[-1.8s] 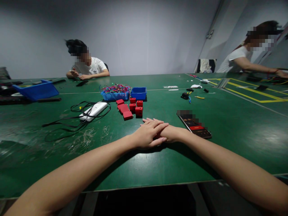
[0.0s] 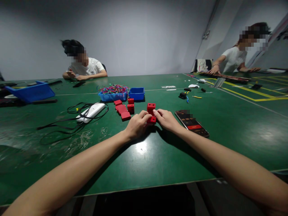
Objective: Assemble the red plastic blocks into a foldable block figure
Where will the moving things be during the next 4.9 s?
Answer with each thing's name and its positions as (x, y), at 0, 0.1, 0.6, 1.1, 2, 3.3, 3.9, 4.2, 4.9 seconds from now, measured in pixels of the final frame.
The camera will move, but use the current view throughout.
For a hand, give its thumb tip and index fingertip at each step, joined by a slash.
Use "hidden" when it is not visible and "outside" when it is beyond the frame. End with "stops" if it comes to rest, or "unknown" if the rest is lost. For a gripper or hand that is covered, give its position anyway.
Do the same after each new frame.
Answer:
left hand: (151, 123)/(152, 118) (150, 122)/(154, 119) (148, 115)/(147, 122) (148, 116)/(149, 120) stops

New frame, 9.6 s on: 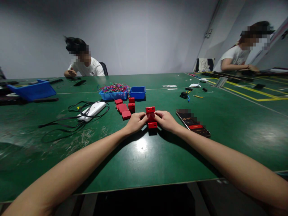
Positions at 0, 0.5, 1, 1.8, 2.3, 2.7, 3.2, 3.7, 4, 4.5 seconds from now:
red hinged block assembly: (151, 118) (151, 118) (151, 118) (152, 117) (152, 117) (154, 114) (151, 118) (149, 115) (150, 114) (157, 120)
left hand: (150, 115)/(150, 121) (150, 115)/(150, 120) (150, 115)/(150, 121) (151, 115)/(149, 123) (152, 115)/(151, 121) (153, 116)/(148, 121) (148, 109)/(151, 114) (147, 107)/(143, 110) (154, 118)/(149, 112) (154, 125)/(154, 120)
right hand: (151, 115)/(149, 118) (151, 115)/(149, 119) (151, 115)/(149, 119) (152, 115)/(150, 119) (152, 116)/(150, 119) (153, 112)/(153, 116) (149, 114)/(151, 121) (150, 113)/(150, 113) (153, 111)/(151, 112) (151, 118)/(150, 114)

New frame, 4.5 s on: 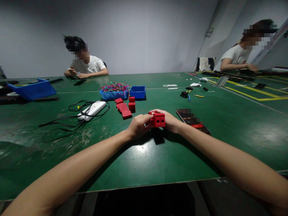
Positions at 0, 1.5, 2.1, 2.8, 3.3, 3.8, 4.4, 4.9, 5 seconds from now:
red hinged block assembly: (157, 119) (152, 112) (150, 112) (154, 112) (157, 113) (157, 114) (158, 116) stops
left hand: (154, 124)/(154, 119) (154, 118)/(152, 117) (153, 115)/(151, 113) (154, 123)/(155, 117) (147, 121)/(151, 117) (151, 125)/(154, 116) (156, 127)/(156, 121) (158, 129)/(156, 123) (157, 129)/(156, 123)
right hand: (151, 117)/(150, 113) (153, 107)/(151, 115) (154, 107)/(151, 116) (154, 105)/(151, 112) (151, 114)/(153, 111) (152, 113)/(154, 110) (152, 116)/(155, 110) stops

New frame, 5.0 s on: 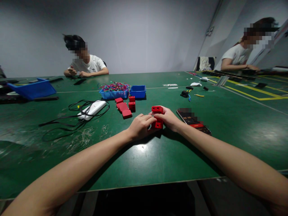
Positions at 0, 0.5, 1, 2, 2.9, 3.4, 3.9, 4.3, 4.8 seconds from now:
left hand: (158, 129)/(156, 123) (155, 129)/(154, 123) (156, 128)/(155, 122) (157, 125)/(156, 119) (156, 123)/(154, 117) (153, 124)/(151, 120) (147, 119)/(142, 114) (148, 119)/(141, 113) (148, 120)/(141, 116)
right hand: (152, 116)/(153, 110) (152, 116)/(152, 109) (153, 115)/(153, 109) (153, 114)/(154, 111) (155, 111)/(156, 110) stops

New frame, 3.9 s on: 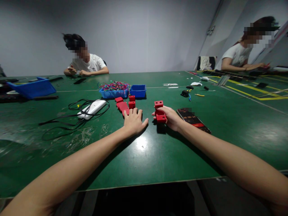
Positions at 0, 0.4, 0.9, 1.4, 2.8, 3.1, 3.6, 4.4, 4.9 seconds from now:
red hinged block assembly: (160, 112) (160, 112) (159, 113) (159, 112) (157, 116) (156, 120) (155, 119) (151, 116) (151, 116)
flat red plastic block: (126, 112) (126, 112) (126, 112) hidden (147, 116) (147, 116) hidden hidden hidden
left hand: (148, 118)/(142, 113) (148, 119)/(141, 112) (148, 119)/(141, 116) (151, 124)/(154, 121) (150, 119)/(151, 112) (149, 122)/(150, 109) (153, 128)/(154, 105) (154, 126)/(149, 104) (153, 127)/(151, 105)
right hand: (157, 109)/(156, 108) (156, 109)/(155, 108) (156, 110)/(154, 108) (157, 109)/(155, 108) (153, 114)/(151, 113) (153, 118)/(149, 116) (152, 116)/(150, 115) (153, 112)/(152, 111) (153, 115)/(155, 109)

